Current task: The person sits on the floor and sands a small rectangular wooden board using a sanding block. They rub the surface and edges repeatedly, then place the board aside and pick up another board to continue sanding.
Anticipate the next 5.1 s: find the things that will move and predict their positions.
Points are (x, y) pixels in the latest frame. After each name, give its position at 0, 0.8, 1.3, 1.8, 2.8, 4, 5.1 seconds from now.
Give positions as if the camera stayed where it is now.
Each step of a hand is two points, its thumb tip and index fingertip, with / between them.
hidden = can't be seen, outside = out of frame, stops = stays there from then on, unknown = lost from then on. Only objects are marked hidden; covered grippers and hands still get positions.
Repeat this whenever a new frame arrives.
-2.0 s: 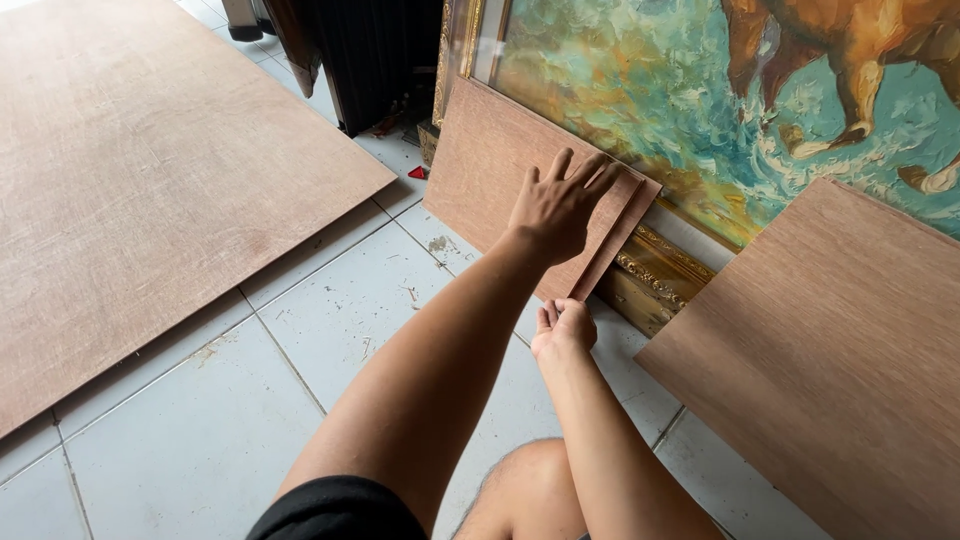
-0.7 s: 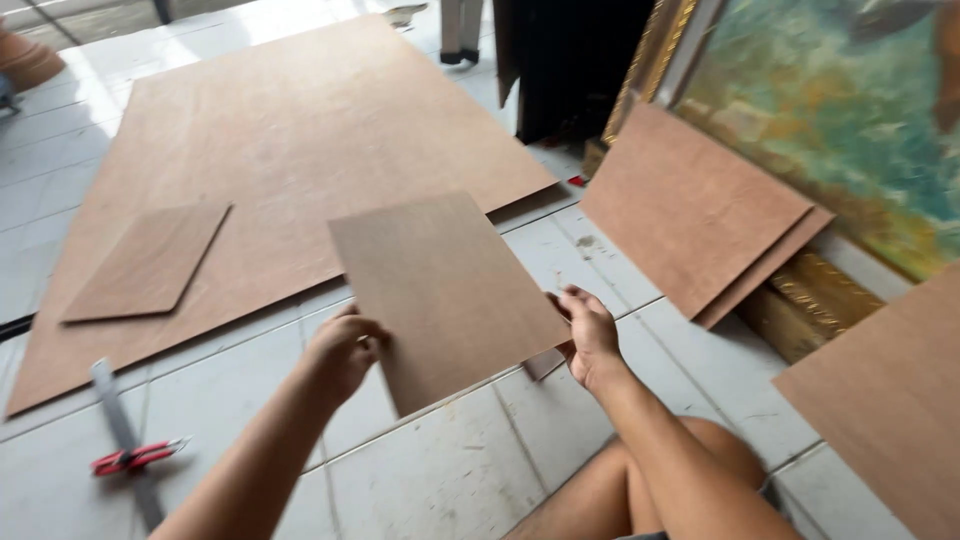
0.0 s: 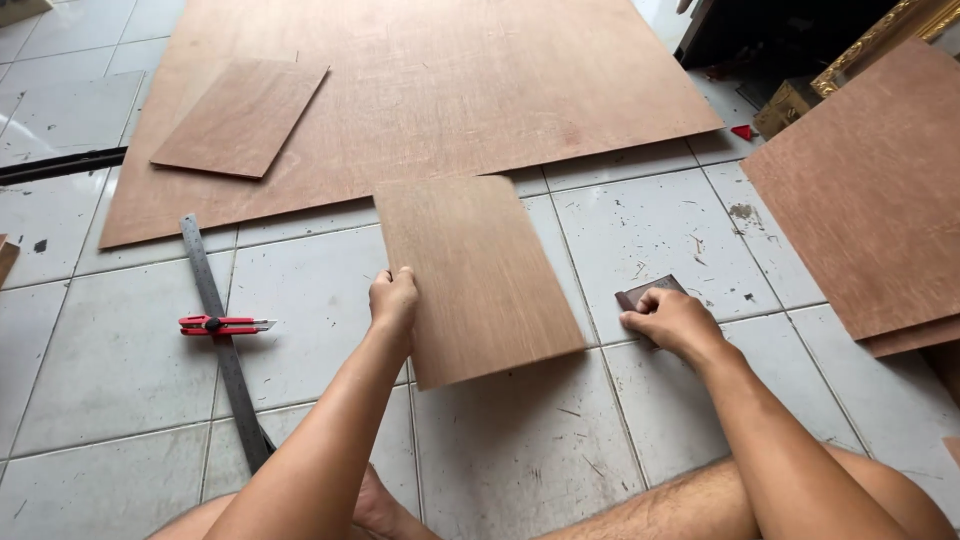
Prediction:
small rectangular plywood board: (474, 279) (499, 327) (489, 302) (497, 292) (467, 279) (569, 387) (573, 372)
dark sanding block: (650, 300) (647, 270) (617, 282) (616, 280) (511, 313) (570, 278) (647, 242)
left hand: (416, 274)/(406, 273) (545, 429)/(529, 333) (472, 331)/(412, 346) (449, 318)/(432, 301) (415, 276)/(381, 249) (528, 355)/(511, 329) (522, 355)/(504, 327)
right hand: (619, 319)/(639, 317) (617, 277)/(626, 296) (587, 298)/(598, 307) (600, 295)/(604, 292) (510, 364)/(483, 314) (560, 308)/(546, 266) (624, 274)/(622, 232)

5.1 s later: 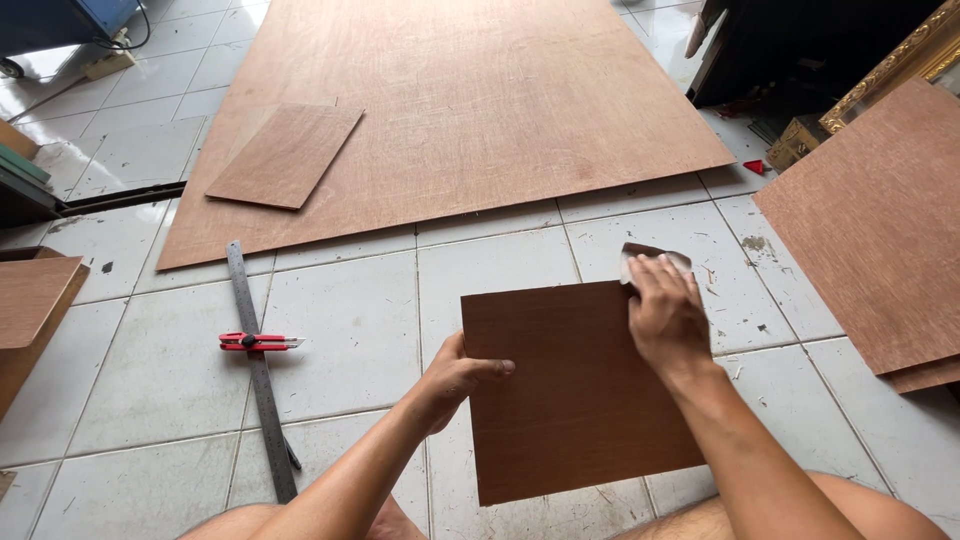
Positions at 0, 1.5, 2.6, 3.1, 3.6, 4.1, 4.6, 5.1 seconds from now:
small rectangular plywood board: (578, 390) (456, 323) (416, 347) (415, 347) (422, 349) stops
dark sanding block: (655, 268) (588, 330) (562, 370) (543, 331) (575, 369) (573, 381) (567, 361) (566, 383)
left hand: (528, 371)/(514, 345) (471, 365)/(448, 325) (515, 385)/(466, 322) (510, 380)/(468, 323) (512, 384)/(471, 326) (516, 384)/(474, 327) (518, 392)/(478, 330) (505, 355)/(480, 334)
right hand: (635, 299)/(632, 259) (582, 364)/(558, 330) (539, 409)/(536, 367) (523, 367)/(518, 333) (551, 402)/(548, 367) (550, 410)/(546, 376) (536, 384)/(539, 352) (540, 419)/(545, 379)

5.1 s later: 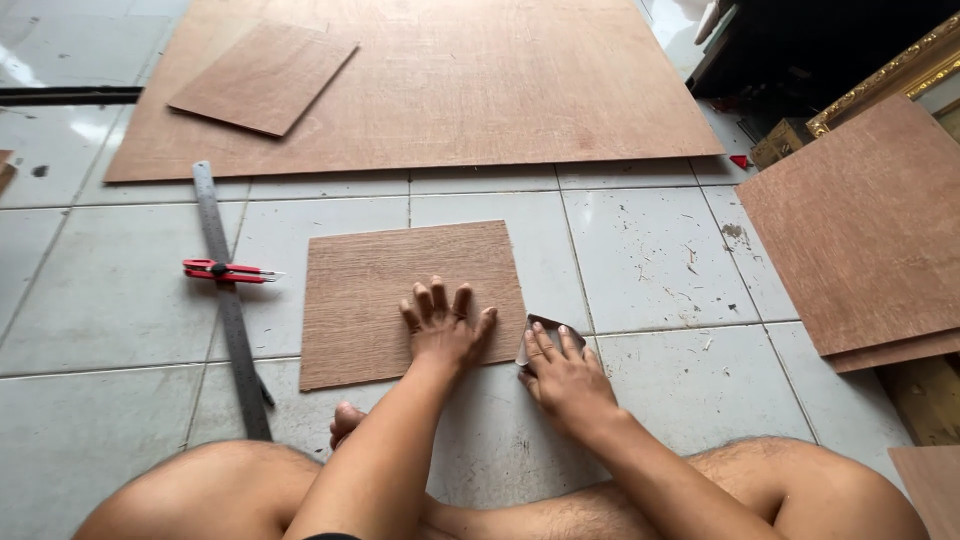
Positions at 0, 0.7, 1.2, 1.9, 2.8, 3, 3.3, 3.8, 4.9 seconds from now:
dark sanding block: (550, 342) (553, 337) (546, 287) (552, 318) (538, 284) (533, 258) (554, 327) (543, 267) (544, 267)
left hand: (493, 310)/(466, 288) (496, 316)/(488, 281) (497, 318)/(489, 282) (499, 320)/(490, 284) (501, 324)/(494, 287) (501, 321)/(495, 284) (503, 322)/(495, 286) (502, 322)/(494, 285) (507, 313)/(494, 275)
right hand: (523, 374)/(529, 337) (526, 365)/(531, 331) (517, 307)/(520, 279) (529, 344)/(528, 312) (515, 304)/(516, 276) (506, 278)/(508, 249) (528, 354)/(530, 321) (516, 290)/(519, 261) (519, 285)/(520, 260)

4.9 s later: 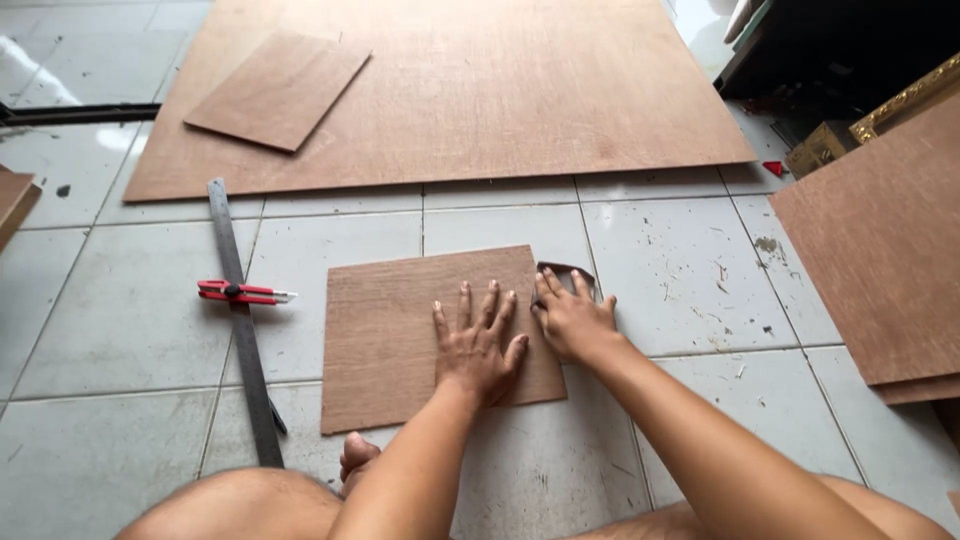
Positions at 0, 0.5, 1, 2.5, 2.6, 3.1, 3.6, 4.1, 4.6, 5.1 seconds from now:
dark sanding block: (564, 288) (582, 352) (556, 256) (550, 258) (548, 255) (563, 315) (556, 292) (548, 276) (566, 345) (537, 249)
left hand: (526, 338)/(512, 297) (525, 339)/(512, 292) (525, 338)/(516, 298) (524, 338)/(515, 296) (524, 337)/(514, 297) (523, 340)/(513, 297) (520, 334)/(508, 291) (516, 334)/(504, 292) (516, 331)/(501, 288) (513, 317)/(499, 277)
right hand: (538, 308)/(539, 279) (544, 380)/(553, 338) (537, 280)/(533, 250) (526, 275)/(523, 250) (529, 278)/(524, 248) (540, 346)/(536, 309) (534, 326)/(530, 287) (524, 300)/(522, 268) (547, 378)/(541, 337) (515, 268)/(513, 240)

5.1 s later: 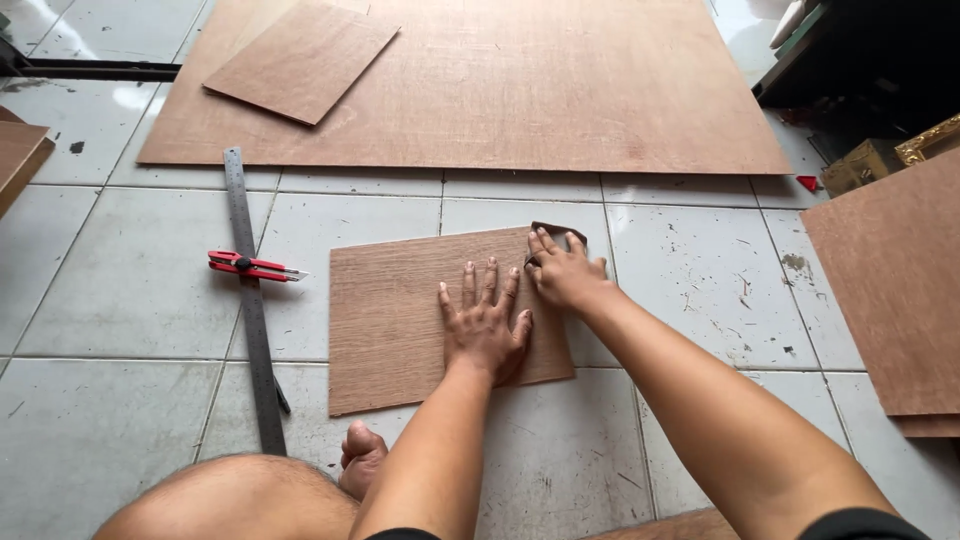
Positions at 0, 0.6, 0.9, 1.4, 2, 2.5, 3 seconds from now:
dark sanding block: (557, 247) (587, 344) (582, 313) (583, 318) (605, 380) (596, 367) (608, 382)
right hand: (533, 265)/(533, 236) (558, 372)/(558, 333) (550, 340)/(554, 304) (549, 342)/(556, 308) (574, 410)/(577, 370) (559, 393)/(566, 350) (563, 410)/(578, 364)

